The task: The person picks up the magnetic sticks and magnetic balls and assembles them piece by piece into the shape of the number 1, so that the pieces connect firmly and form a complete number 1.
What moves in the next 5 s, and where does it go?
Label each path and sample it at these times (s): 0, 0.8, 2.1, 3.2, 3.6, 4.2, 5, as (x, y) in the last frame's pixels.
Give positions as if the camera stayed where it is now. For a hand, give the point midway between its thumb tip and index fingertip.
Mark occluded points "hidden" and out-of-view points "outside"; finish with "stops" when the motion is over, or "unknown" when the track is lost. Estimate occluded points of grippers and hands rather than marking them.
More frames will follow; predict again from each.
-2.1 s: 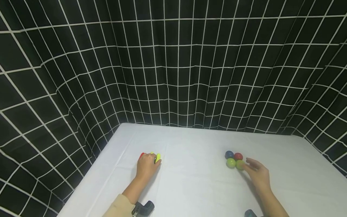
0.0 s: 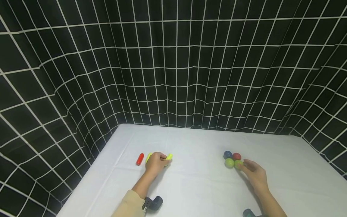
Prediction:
yellow magnetic stick: (168, 159) (179, 161) (192, 167) stops
green magnetic ball: (239, 165) (239, 165) (239, 165) (239, 164) (239, 164) (240, 166) (235, 172)
left hand: (172, 160) (183, 162) (196, 169) stops
right hand: (246, 162) (245, 162) (243, 163) (242, 163) (243, 163) (244, 164) (239, 172)

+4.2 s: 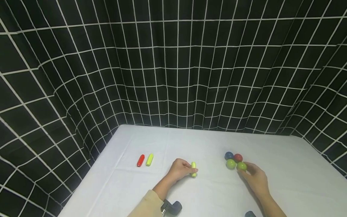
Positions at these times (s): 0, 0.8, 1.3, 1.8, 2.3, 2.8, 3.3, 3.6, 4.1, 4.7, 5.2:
green magnetic ball: (242, 167) (237, 174) (233, 175) (228, 176) (220, 174) (209, 168) (205, 165) (201, 162) (198, 160) stops
right hand: (245, 165) (240, 173) (236, 174) (232, 174) (223, 173) (212, 166) (208, 163) (205, 161) (201, 159) stops

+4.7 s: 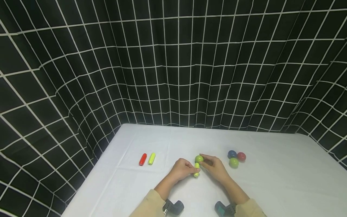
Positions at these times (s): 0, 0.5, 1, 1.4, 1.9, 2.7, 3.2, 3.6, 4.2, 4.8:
right hand: (202, 158) (202, 159) (200, 158) (200, 158) (200, 158) (201, 157) (203, 156) (208, 161) (218, 171) (223, 173)

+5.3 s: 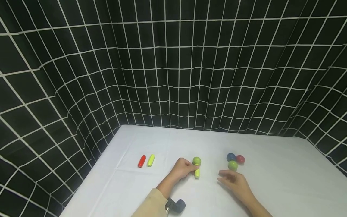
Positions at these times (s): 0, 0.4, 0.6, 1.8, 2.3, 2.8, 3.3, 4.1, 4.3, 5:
green magnetic ball: (233, 165) (233, 165) (233, 165) (233, 165) (233, 165) (232, 165) (232, 165) (226, 170) (223, 171) (213, 179)
right hand: (222, 176) (222, 176) (222, 176) (241, 171) (239, 166) (238, 165) (238, 165) (231, 170) (228, 171) (216, 179)

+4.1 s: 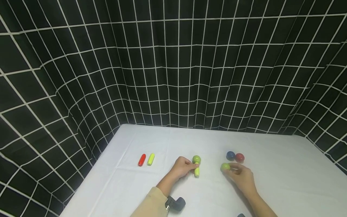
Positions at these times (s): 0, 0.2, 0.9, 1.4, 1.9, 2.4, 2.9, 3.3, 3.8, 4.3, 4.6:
green magnetic ball: (226, 168) (223, 169) (212, 176) (206, 180) (199, 181) stops
right hand: (230, 168) (227, 169) (216, 176) (209, 181) (203, 182) stops

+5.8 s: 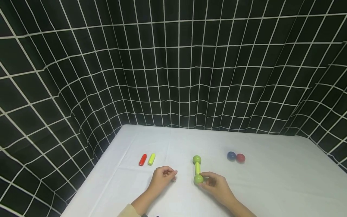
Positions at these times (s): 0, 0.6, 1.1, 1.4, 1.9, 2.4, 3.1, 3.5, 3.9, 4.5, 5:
yellow magnetic stick: (152, 159) (152, 159) (152, 159) (152, 159) (152, 159) (152, 159) (156, 159) (158, 160) (158, 160) (159, 158) (162, 158)
left hand: (180, 174) (166, 169) (156, 167) (153, 166) (154, 163) (156, 161) (158, 160) (159, 161) (161, 161) (162, 160) (165, 161)

